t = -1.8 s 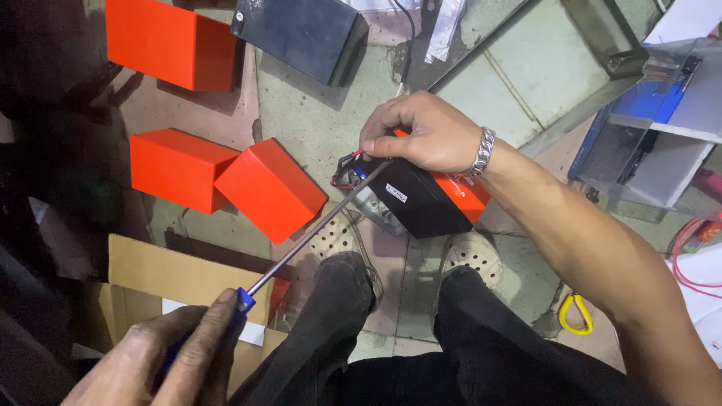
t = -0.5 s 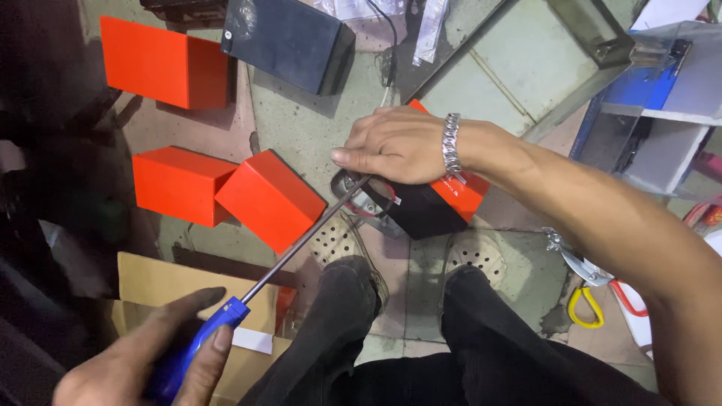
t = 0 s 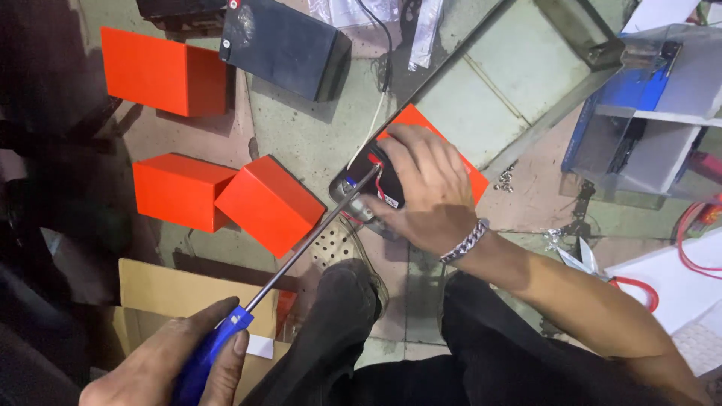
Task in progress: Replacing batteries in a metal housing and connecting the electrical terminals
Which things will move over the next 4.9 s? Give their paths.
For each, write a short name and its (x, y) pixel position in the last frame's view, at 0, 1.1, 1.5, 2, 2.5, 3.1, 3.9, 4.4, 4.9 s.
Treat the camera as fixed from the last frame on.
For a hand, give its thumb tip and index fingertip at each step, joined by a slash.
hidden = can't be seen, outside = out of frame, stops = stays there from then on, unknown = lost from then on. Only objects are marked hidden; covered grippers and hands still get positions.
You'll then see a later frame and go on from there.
blue-handled screwdriver: (274, 280) (282, 267) (280, 266) (288, 262) (253, 210) (300, 186) (344, 107) stops
orange battery with black top: (429, 169) (433, 175) (411, 180) (411, 177) (426, 179) (424, 175) (436, 190) (444, 178) (449, 178)
left hand: (237, 337)/(225, 309) (223, 344)/(236, 295) (231, 343)/(236, 303) (228, 357)/(234, 276) (202, 281)/(198, 254) (283, 208)/(266, 182) (378, 190)/(403, 166) (417, 214)/(385, 129) (462, 245)/(405, 143)
right hand: (365, 193)/(381, 137) (388, 189)/(385, 169) (402, 217)/(414, 132) (404, 218)/(408, 124) (397, 186)/(402, 112) (417, 213)/(435, 107) (411, 243)/(438, 180) (429, 231)/(486, 159) (429, 256)/(480, 183)

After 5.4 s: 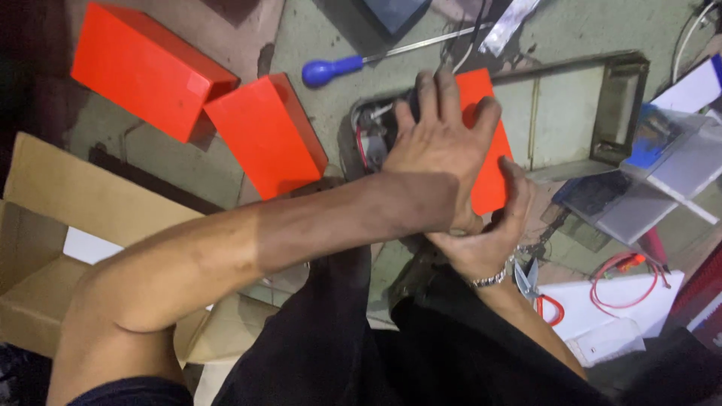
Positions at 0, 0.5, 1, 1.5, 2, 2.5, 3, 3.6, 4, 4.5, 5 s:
orange battery with black top: (468, 147) (457, 145) (448, 141) (440, 137) (426, 127) (423, 130) (425, 134) (431, 133) (434, 134) (438, 137) (433, 130)
grey battery housing: (510, 124) (510, 124) (510, 124) (525, 135) (519, 128) (515, 126) (513, 120) (507, 110) (512, 102) (512, 102) (501, 105)
left hand: (460, 217)/(480, 103) (435, 218)/(479, 115) (438, 107)/(420, 36) (347, 152)/(341, 114) (352, 159)/(335, 117) (351, 162)/(335, 120) (351, 157)/(330, 113) (345, 143)/(328, 113) (369, 173)/(370, 152) (378, 161)/(367, 167) (348, 115)/(342, 77)
right hand: (419, 217)/(503, 162) (408, 207)/(481, 162) (402, 202)/(489, 151) (399, 168)/(475, 111) (378, 169)/(477, 112) (399, 173)/(479, 103) (404, 174)/(478, 111) (414, 170)/(482, 110) (416, 173)/(481, 112) (425, 174)/(478, 121) (402, 176)/(488, 114)

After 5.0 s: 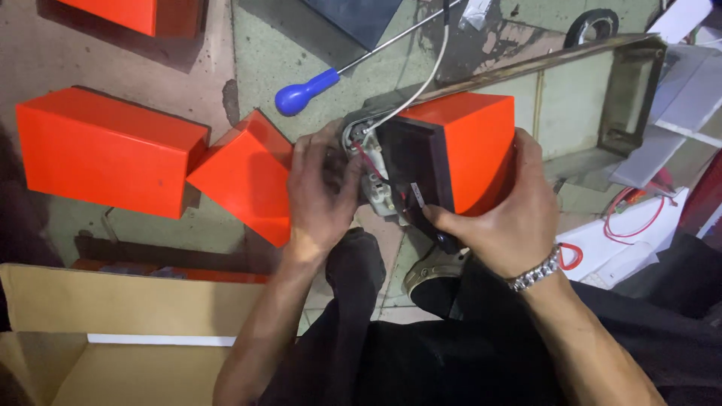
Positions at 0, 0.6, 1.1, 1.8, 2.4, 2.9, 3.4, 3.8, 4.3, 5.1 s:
orange battery with black top: (453, 158) (438, 148) (427, 151) (429, 151) (432, 149) (429, 146) (424, 141) (434, 150) (440, 180) (440, 180)
grey battery housing: (521, 118) (517, 115) (520, 119) (522, 121) (523, 122) (516, 122) (515, 119) (513, 122) (516, 148) (516, 148)
left hand: (360, 162)/(342, 124) (367, 172)/(356, 135) (379, 171)/(370, 144) (382, 181)/(378, 167) (393, 167)/(384, 164) (386, 146)/(374, 133) (374, 145)/(375, 129) (386, 150)/(374, 125) (473, 155)/(469, 142) (536, 244)/(535, 236)
right hand: (434, 212)/(508, 129) (408, 188)/(484, 122) (404, 195)/(480, 119) (412, 187)/(480, 110) (398, 189)/(473, 120) (398, 185)/(474, 122) (397, 185)/(475, 121) (425, 195)/(483, 123) (516, 270)/(527, 238) (672, 245)/(682, 243)

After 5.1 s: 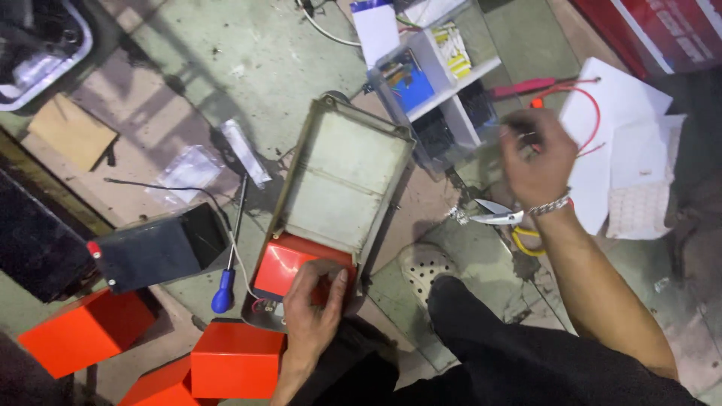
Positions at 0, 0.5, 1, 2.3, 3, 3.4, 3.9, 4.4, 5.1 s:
short blue jumper wire: hidden hidden hidden hidden (293, 289) (330, 334) (322, 303) (360, 356) (335, 300)
left hand: (343, 276)/(339, 270) (324, 289)/(320, 283) (306, 295)/(303, 290) (280, 281)/(278, 275) (250, 293)/(249, 282) (283, 309)/(278, 301) (281, 320)/(273, 316) (280, 337)/(276, 332) (275, 310)/(278, 320)
right hand: (505, 132)/(509, 122) (331, 38)/(318, 5) unknown

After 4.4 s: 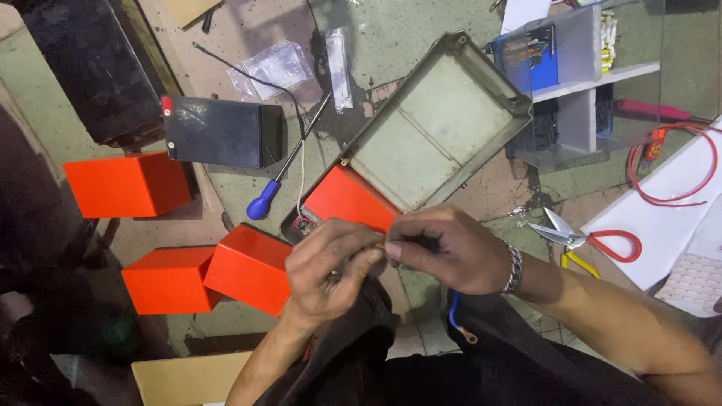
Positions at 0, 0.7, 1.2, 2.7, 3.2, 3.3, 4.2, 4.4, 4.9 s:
short blue jumper wire: (455, 295) (429, 238) (410, 240) (372, 197) (358, 224) (359, 225) (388, 216) (395, 224) (376, 209)
left hand: (382, 246)/(379, 240) (372, 222)/(366, 234) (367, 228)/(365, 250) (321, 265)/(313, 264) (333, 252)/(328, 249) (333, 252)/(327, 251) (341, 252)/(336, 245) (344, 259)/(342, 252) (349, 249)/(341, 228)
right hand: (397, 247)/(387, 256) (388, 224)/(379, 226) (380, 235)/(371, 234) (393, 189)/(394, 195) (337, 235)/(340, 238) (338, 238)/(339, 239) (385, 212)/(378, 208) (389, 205)/(384, 200) (399, 222)/(390, 215)

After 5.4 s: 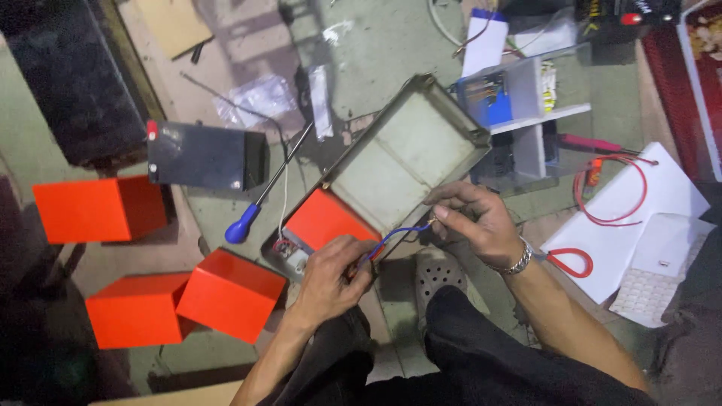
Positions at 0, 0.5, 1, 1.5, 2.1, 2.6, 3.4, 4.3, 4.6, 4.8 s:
short blue jumper wire: (398, 230) (310, 209) (308, 132) (354, 129) stops
short brown jumper wire: hidden hidden hidden (397, 201) (503, 183) (435, 192) (422, 136) (455, 96) (452, 72) (454, 71)
long white and black lead wire: (284, 152) (284, 152) (284, 152) (284, 152) (284, 152) (301, 180) (347, 170) (369, 159) (367, 144) (369, 144)
left hand: (370, 260)/(378, 247) (308, 222)/(304, 228) (323, 131)/(306, 111) (369, 193)/(368, 187) (381, 266)/(366, 272) (301, 196)/(297, 184) (291, 224)/(290, 217) (321, 198)/(327, 183) stops
right hand: (437, 215)/(428, 204) (479, 15)/(482, 3) outside (435, 186)/(440, 172) (479, 193)/(466, 180) (421, 205)/(412, 191) (365, 163)/(380, 166) (456, 118)/(466, 110) (439, 109)/(441, 107) (440, 107)/(442, 107)

